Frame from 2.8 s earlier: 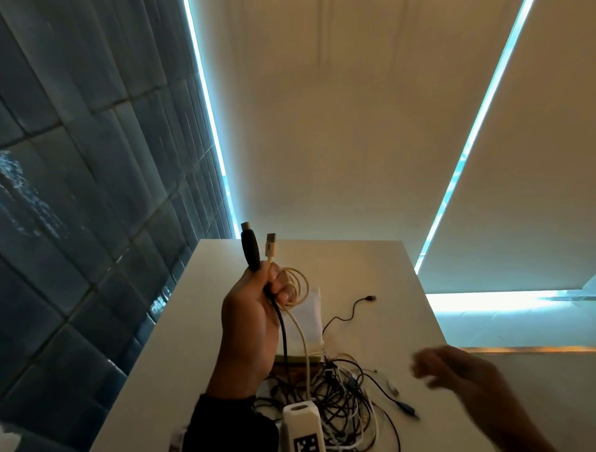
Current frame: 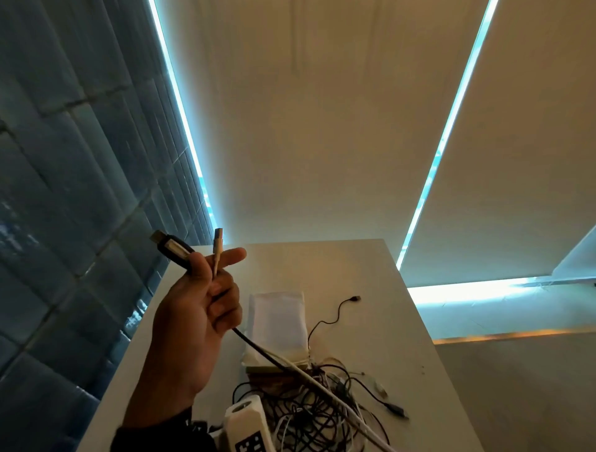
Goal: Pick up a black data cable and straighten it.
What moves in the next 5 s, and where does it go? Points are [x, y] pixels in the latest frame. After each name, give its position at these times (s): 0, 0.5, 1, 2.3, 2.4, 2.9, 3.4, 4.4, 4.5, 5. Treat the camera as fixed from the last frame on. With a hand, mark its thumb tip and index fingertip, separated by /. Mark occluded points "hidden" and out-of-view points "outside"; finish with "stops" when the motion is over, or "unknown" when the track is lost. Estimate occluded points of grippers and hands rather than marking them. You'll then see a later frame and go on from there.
bunch of black and white data cables: [233, 326] [262, 323] [259, 330] [263, 313] [253, 312] [206, 315] [226, 330] [208, 333] [221, 333] [229, 322]
black USB data cable: [356, 380] [356, 380] [352, 376] [296, 323] [284, 329] [253, 332] [254, 321] [249, 323] [250, 304] [253, 333]
left hand: [198, 253]/[243, 255] [269, 277]/[284, 296] [265, 285]/[277, 302] [260, 265]/[279, 294] [249, 264]/[264, 293] [194, 264]/[211, 287] [219, 278]/[245, 298] [200, 281]/[214, 308] [211, 286]/[224, 309] [213, 275]/[227, 304]

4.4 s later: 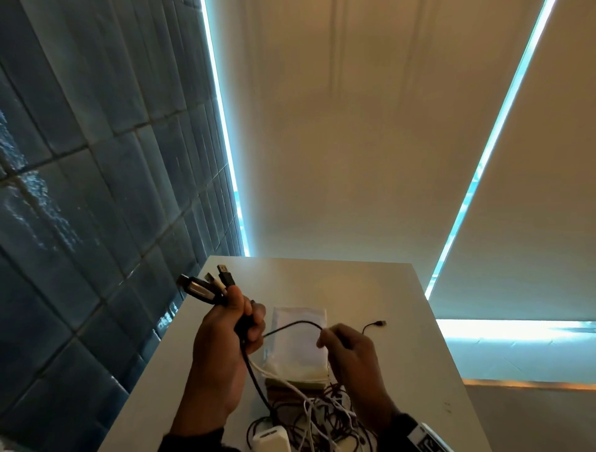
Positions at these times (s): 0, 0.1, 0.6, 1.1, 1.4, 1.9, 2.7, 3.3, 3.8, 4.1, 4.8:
bunch of black and white data cables: [240, 336] [251, 337] [259, 327] [239, 338] [226, 339] [249, 342] [229, 342] [240, 342] [247, 330] [237, 331] [256, 347]
black USB data cable: [279, 328] [282, 311] [283, 338] [269, 350] [260, 350] [276, 315] [257, 339] [260, 300] [274, 318] [266, 315] [282, 321]
left hand: [237, 287]/[247, 312] [246, 292]/[256, 315] [249, 282]/[259, 310] [234, 283]/[241, 317] [218, 279]/[226, 317] [254, 297]/[267, 320] [222, 281]/[228, 315] [242, 293]/[248, 319] [241, 278]/[246, 305] [226, 273]/[230, 303] [257, 299]/[263, 323]
right hand: [323, 333]/[319, 350] [311, 320]/[311, 340] [298, 347]/[300, 368] [299, 373]/[304, 389] [301, 382]/[306, 396] [297, 331]/[296, 344] [307, 375]/[311, 395] [311, 324]/[309, 338] [291, 362]/[291, 379] [310, 367]/[315, 386] [307, 326]/[308, 336]

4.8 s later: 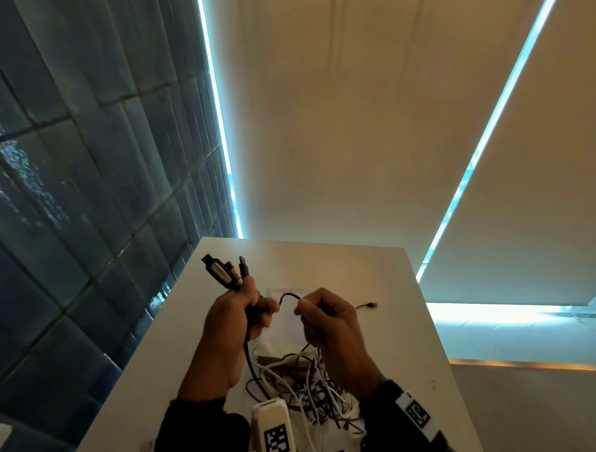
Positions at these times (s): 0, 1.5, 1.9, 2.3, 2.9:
bunch of black and white data cables: [248, 324] [234, 330] [248, 327] [227, 318] [214, 317]
black USB data cable: [275, 300] [254, 302] [262, 310] [254, 292] [240, 294]
left hand: [250, 278]/[255, 302] [232, 277]/[238, 303] [244, 274]/[254, 298] [214, 261]/[218, 290] [204, 256]/[210, 287]
right hand: [300, 305]/[300, 315] [313, 311]/[310, 323] [289, 327]/[283, 339] [304, 352]/[303, 371] [311, 340]/[309, 354]

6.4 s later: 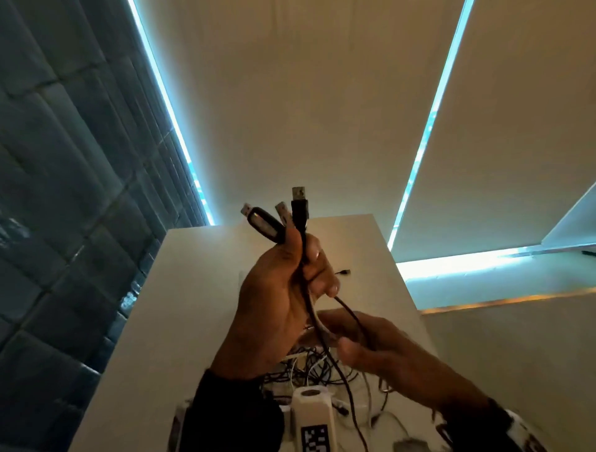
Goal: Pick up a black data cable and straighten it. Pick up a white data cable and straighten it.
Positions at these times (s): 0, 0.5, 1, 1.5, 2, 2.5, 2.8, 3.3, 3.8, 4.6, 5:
bunch of black and white data cables: [305, 294] [171, 297] [206, 297] [226, 301] [257, 301] [260, 292] [265, 294] [220, 297] [212, 303] [202, 293] [218, 300]
black USB data cable: [335, 298] [213, 311] [228, 311] [245, 313] [267, 312] [270, 301] [275, 302] [239, 304] [221, 313] [217, 301] [230, 311]
white USB data cable: hidden [352, 338] [352, 338] [352, 338] [321, 298] [298, 302] [295, 300] [262, 299] [247, 275] [227, 280] [244, 275]
left hand: [291, 230]/[315, 258] [120, 238]/[128, 260] [174, 227]/[194, 248] [196, 241]/[224, 252] [253, 243]/[272, 254] [253, 238]/[276, 243] [262, 241]/[284, 242] [198, 235]/[214, 252] [194, 242]/[208, 254] [173, 238]/[179, 249] [195, 248]/[205, 258]

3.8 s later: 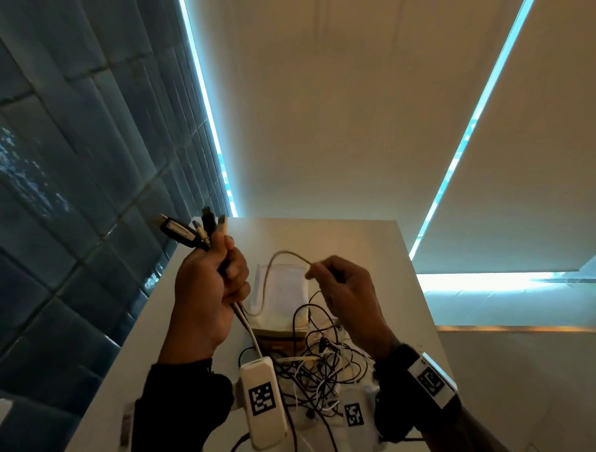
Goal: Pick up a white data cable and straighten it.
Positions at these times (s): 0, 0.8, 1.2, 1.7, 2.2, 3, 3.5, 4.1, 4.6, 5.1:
bunch of black and white data cables: [231, 294] [222, 284] [237, 292] [251, 282] [231, 287] [258, 286] [229, 284] [252, 289] [247, 284] [220, 285]
black USB data cable: [238, 306] [237, 293] [247, 304] [262, 295] [241, 302] [270, 300] [240, 300] [262, 302] [258, 298] [234, 301]
white USB data cable: [267, 270] [247, 273] [264, 270] [268, 258] [259, 267] [271, 264] [255, 259] [271, 264] [267, 259] [246, 256]
left hand: [220, 232]/[232, 246] [200, 226]/[205, 238] [220, 238]/[228, 249] [231, 234]/[243, 244] [220, 230]/[227, 247] [252, 237]/[265, 246] [214, 229]/[222, 242] [244, 236]/[255, 250] [227, 232]/[235, 243] [203, 232]/[208, 245]
right hand: [316, 265]/[308, 277] [321, 321]/[325, 338] [339, 268]/[327, 277] [284, 292]/[277, 306] [320, 320]/[318, 336] [286, 272]/[287, 282] [315, 326]/[311, 340] [315, 256]/[301, 266] [292, 307]/[295, 325] [321, 337]/[322, 350]

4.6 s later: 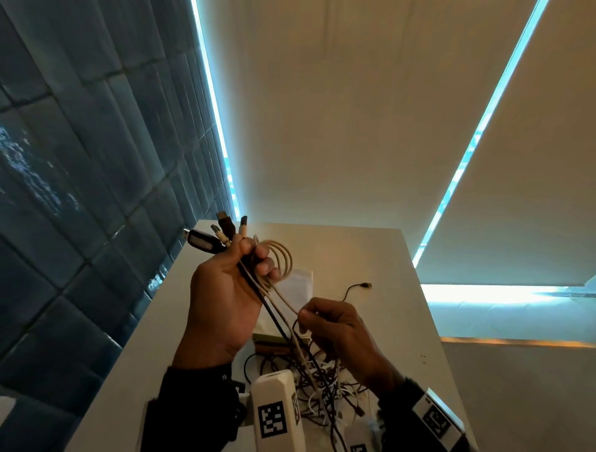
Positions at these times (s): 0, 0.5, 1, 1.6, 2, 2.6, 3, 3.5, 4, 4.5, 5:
bunch of black and white data cables: [257, 289] [231, 289] [257, 298] [234, 284] [215, 283] [257, 294] [228, 286] [216, 284] [242, 292] [243, 282] [215, 278]
black USB data cable: [268, 303] [244, 306] [267, 312] [254, 300] [240, 302] [270, 310] [248, 301] [237, 303] [252, 306] [259, 297] [239, 297]
white USB data cable: [277, 264] [255, 261] [276, 275] [254, 253] [237, 251] [271, 269] [247, 255] [237, 256] [258, 274] [263, 253] [232, 244]
left hand: [238, 236]/[247, 248] [216, 235]/[221, 249] [251, 247]/[265, 254] [220, 231]/[221, 242] [192, 224]/[200, 239] [242, 242]/[254, 255] [213, 235]/[217, 246] [197, 229]/[204, 243] [239, 243]/[249, 258] [227, 232]/[232, 246] [193, 223]/[194, 239]
right hand: [300, 312]/[303, 332] [326, 344]/[327, 357] [309, 261]/[306, 269] [304, 317]/[302, 332] [315, 340]/[313, 355] [277, 292]/[275, 300] [301, 326]/[294, 336] [318, 345]/[314, 358] [303, 268]/[293, 270] [291, 293]/[289, 315] [321, 328]/[323, 349]

